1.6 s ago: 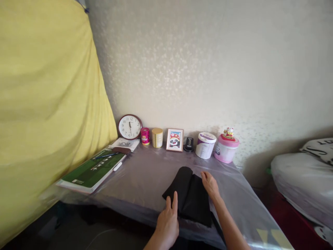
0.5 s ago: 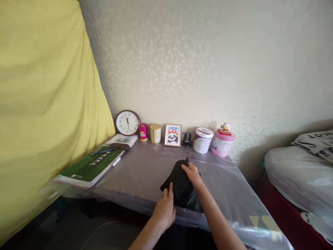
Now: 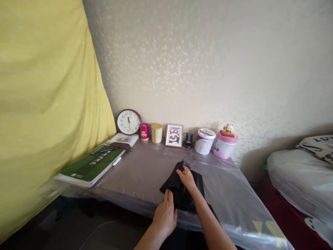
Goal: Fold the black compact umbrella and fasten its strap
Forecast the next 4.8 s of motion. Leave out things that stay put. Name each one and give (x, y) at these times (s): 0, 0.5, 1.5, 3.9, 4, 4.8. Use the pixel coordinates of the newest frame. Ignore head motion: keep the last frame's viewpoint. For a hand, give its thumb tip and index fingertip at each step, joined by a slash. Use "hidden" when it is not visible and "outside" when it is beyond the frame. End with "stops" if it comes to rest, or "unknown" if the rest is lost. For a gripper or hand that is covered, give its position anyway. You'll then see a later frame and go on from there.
black compact umbrella: (181, 188) (181, 187) (182, 187) (188, 188) stops
left hand: (173, 211)/(171, 191) (174, 215)/(178, 189) (172, 217)/(175, 185) (176, 213)/(172, 186) stops
right hand: (178, 170)/(180, 166) (172, 176)/(169, 176) (183, 161)/(180, 161) (196, 198)/(191, 195) (204, 193)/(199, 189) (191, 173)/(189, 174)

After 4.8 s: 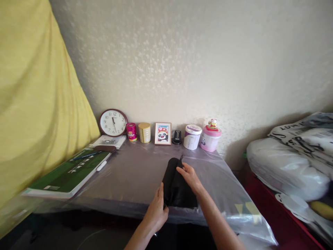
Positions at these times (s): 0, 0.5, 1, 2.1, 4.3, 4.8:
left hand: (164, 208)/(162, 183) (164, 208)/(164, 191) (166, 212)/(171, 188) (159, 207)/(165, 182) (161, 214)/(158, 185) unknown
right hand: (179, 169)/(178, 169) (165, 171)/(166, 166) (162, 174)/(160, 176) (169, 158)/(167, 163) unknown

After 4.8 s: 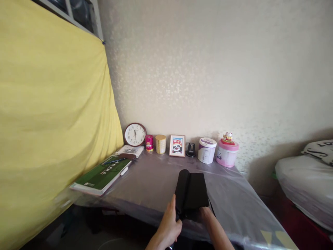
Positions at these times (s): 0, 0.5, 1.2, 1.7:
black compact umbrella: (189, 195) (189, 194) (192, 201) (194, 201)

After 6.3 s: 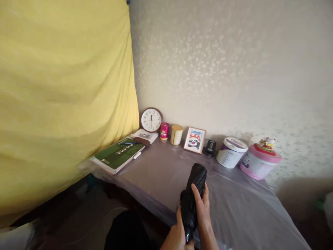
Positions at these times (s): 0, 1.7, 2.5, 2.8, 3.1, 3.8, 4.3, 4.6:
black compact umbrella: (193, 197) (200, 203) (198, 199) (194, 194) (194, 197) (193, 195) (193, 196) (191, 199)
left hand: (194, 244)/(181, 207) outside/(186, 210) (191, 229)/(184, 197) (187, 217)/(183, 191) (184, 216)/(185, 192) (184, 216)/(189, 196) (185, 222)/(186, 197) (178, 228)/(183, 199)
right hand: (195, 186)/(203, 181) (199, 193)/(201, 189) (194, 189)/(202, 188) (194, 189)/(206, 182) (194, 191)/(191, 185) (197, 197)/(197, 196) (187, 189)/(185, 189) (195, 179)/(191, 181)

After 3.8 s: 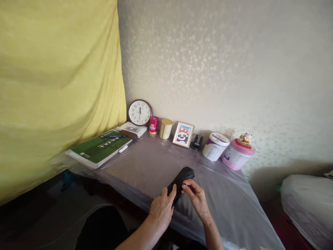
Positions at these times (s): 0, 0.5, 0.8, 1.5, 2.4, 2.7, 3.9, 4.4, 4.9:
black compact umbrella: (179, 185) (180, 186) (177, 189) (179, 187) (179, 189) (181, 189) (187, 190) (192, 177) (184, 178)
left hand: (169, 205)/(176, 186) (171, 210)/(172, 187) (163, 217)/(170, 189) (157, 215)/(171, 190) (155, 217)/(170, 193) unknown
right hand: (183, 186)/(183, 185) (174, 180)/(172, 180) (182, 170)/(178, 172) (177, 182)/(169, 177) (211, 202)/(207, 199) (210, 202)/(206, 199) (212, 205)/(207, 201) unknown

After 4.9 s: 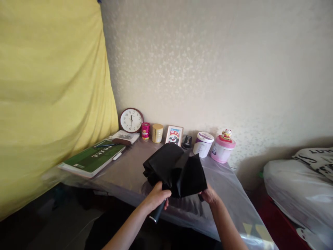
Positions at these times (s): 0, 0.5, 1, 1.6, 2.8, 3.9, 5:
black compact umbrella: (174, 173) (182, 187) (185, 188) (192, 192) (188, 188) (187, 193) (183, 186)
left hand: (169, 193)/(169, 189) (169, 209)/(170, 192) (168, 212)/(170, 191) (167, 216)/(169, 190) unknown

